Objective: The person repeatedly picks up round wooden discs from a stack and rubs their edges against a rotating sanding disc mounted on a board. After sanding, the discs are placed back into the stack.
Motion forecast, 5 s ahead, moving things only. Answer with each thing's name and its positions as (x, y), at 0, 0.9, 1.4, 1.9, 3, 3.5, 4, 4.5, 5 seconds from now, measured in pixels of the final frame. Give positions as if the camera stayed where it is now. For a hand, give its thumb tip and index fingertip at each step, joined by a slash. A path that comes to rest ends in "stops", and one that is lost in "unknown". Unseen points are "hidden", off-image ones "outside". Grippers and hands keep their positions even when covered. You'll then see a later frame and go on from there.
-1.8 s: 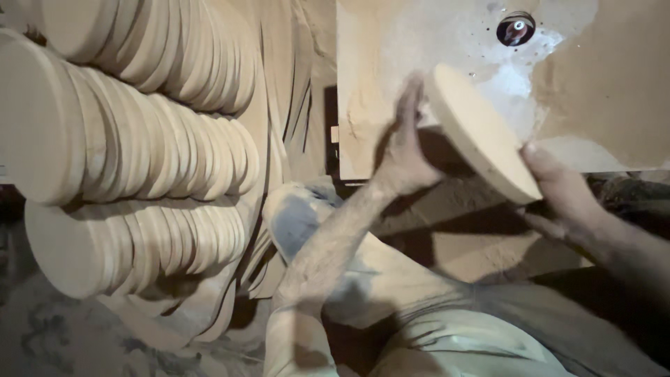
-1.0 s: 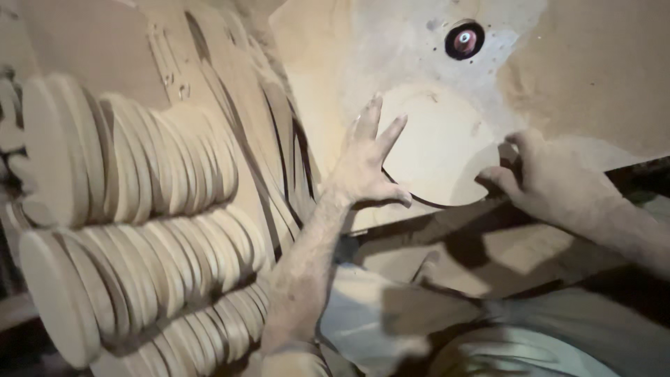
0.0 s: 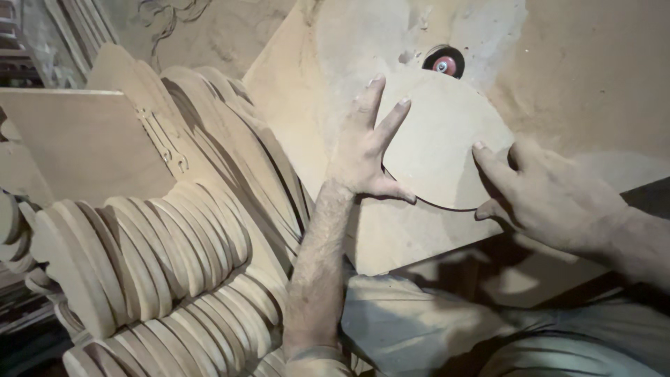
round wooden disc: (445, 140) (421, 135) (415, 139) (418, 136) (403, 155) (420, 137) (424, 127) (398, 122) (412, 110)
left hand: (419, 199)/(405, 101) (425, 191)/(388, 106) (437, 190)/(373, 123) (446, 184)/(378, 122) (434, 184)/(386, 147) (404, 149)/(378, 124) (417, 157)/(397, 137) (431, 190)/(387, 126) (454, 162)/(401, 126)
right hand: (478, 208)/(481, 151) (492, 167)/(468, 136) (495, 164)/(471, 131) (481, 156)/(471, 126) unknown

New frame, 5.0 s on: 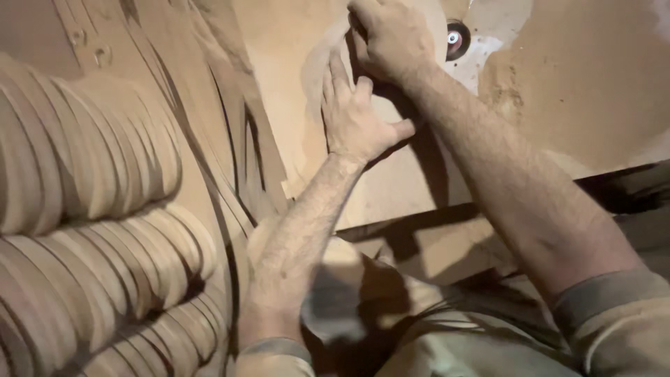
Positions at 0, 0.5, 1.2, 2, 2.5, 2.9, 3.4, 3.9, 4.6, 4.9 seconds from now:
round wooden disc: (385, 58) (392, 37) (392, 69) (386, 50) (377, 45) (389, 39) (387, 41) (381, 41) (367, 32) (373, 4)
left hand: (410, 121)/(370, 72) (410, 108)/(374, 71) (398, 150)/(370, 67) (396, 100)/(358, 68) (401, 107)/(364, 75) (360, 107)/(346, 35) (379, 110)/(347, 32) (393, 114)/(351, 63) (395, 93)/(368, 52) (373, 72)/(347, 18)
right hand: (354, 22)/(355, 14) (367, 9)/(372, 0) (363, 25)/(368, 21) (347, 9)/outside (327, 17)/outside outside outside outside outside outside

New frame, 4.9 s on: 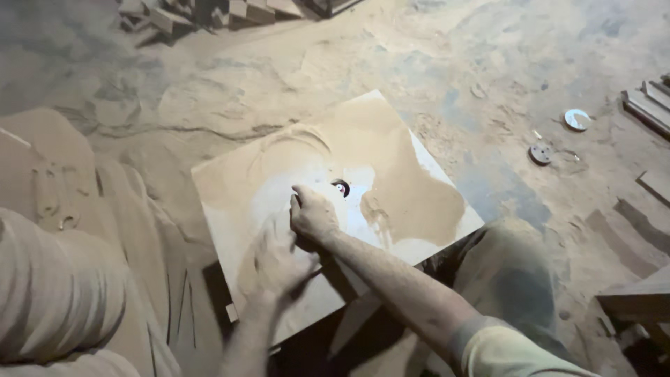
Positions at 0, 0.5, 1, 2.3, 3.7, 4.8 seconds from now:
round wooden disc: (309, 220) (322, 244) (319, 234) (314, 247) (319, 221) (318, 244)
left hand: (314, 257)/(294, 229) (316, 261)/(305, 251) (311, 242)/(300, 235) (332, 292)/(315, 264) (326, 260)/(301, 235) (328, 294)/(301, 257)
right hand: (295, 198)/(295, 187) (296, 214)/(297, 206) (295, 205)/(302, 207) (286, 216)/(287, 206) (290, 217)/(282, 194) (285, 222)/(285, 215)

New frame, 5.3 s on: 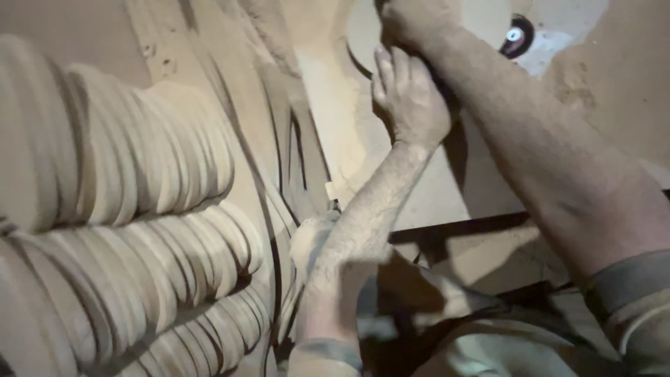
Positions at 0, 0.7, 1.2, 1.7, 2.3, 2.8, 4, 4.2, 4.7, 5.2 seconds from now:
round wooden disc: (429, 26) (394, 238) outside outside hidden hidden outside outside outside hidden
round wooden disc: hidden outside outside outside outside outside (542, 311) (513, 274) (488, 186) (499, 140)
left hand: (423, 88)/(412, 64) (430, 268)/(412, 244) outside outside (201, 373)/(179, 373) outside outside (506, 337)/(508, 326) (449, 252)/(462, 174) (447, 220)/(453, 120)
right hand: (387, 32)/(390, 19) (382, 190)/(387, 174) (445, 267)/(440, 252) (483, 264)/(481, 252) (490, 254)/(494, 235) (486, 282)/(479, 255) (588, 216)/(530, 191) (530, 224)/(485, 208) (505, 196)/(517, 161) (490, 235)/(517, 159)

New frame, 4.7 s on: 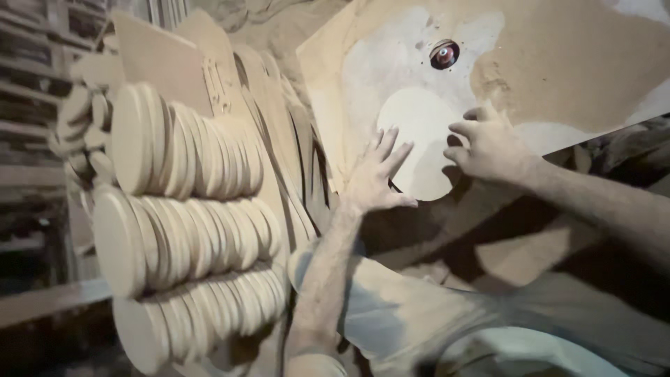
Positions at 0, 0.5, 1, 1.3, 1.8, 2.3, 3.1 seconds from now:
round wooden disc: (421, 142) (424, 111) (419, 97) (419, 95) (412, 86) (399, 73) (391, 66)
left hand: (418, 207)/(410, 142) (413, 183)/(399, 109) (416, 170)/(398, 97) (420, 168)/(396, 93) (430, 151)/(389, 86) (427, 129)/(377, 82) (414, 115)/(400, 34)
right hand: (445, 152)/(448, 125) (438, 182)/(446, 123) (450, 150)/(447, 112) (453, 138)/(444, 106) (457, 139)/(440, 111) (445, 125)/(432, 91) (405, 50)/(405, 41)

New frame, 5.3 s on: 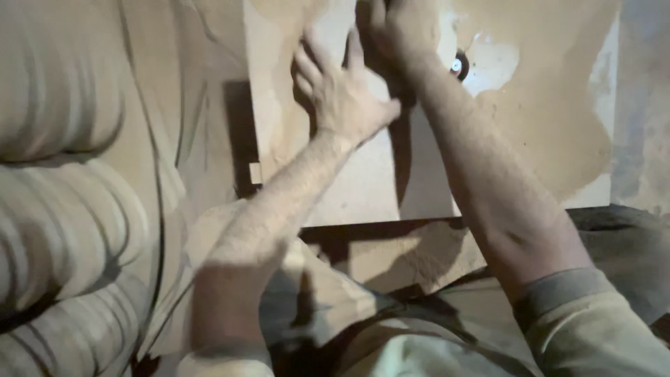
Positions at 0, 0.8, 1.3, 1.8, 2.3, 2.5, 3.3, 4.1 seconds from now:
round wooden disc: (387, 58) (382, 71) (385, 76) (389, 39) (381, 82) (377, 72) (388, 58) (377, 80)
left hand: (400, 101)/(347, 24) (363, 103)/(368, 28) (379, 78)/(360, 44) (373, 57)/(366, 3) (376, 115)/(356, 62) (366, 121)/(358, 44) (384, 122)/(354, 46) (374, 138)/(353, 81)
right hand: outside (387, 27)/(389, 4) unknown

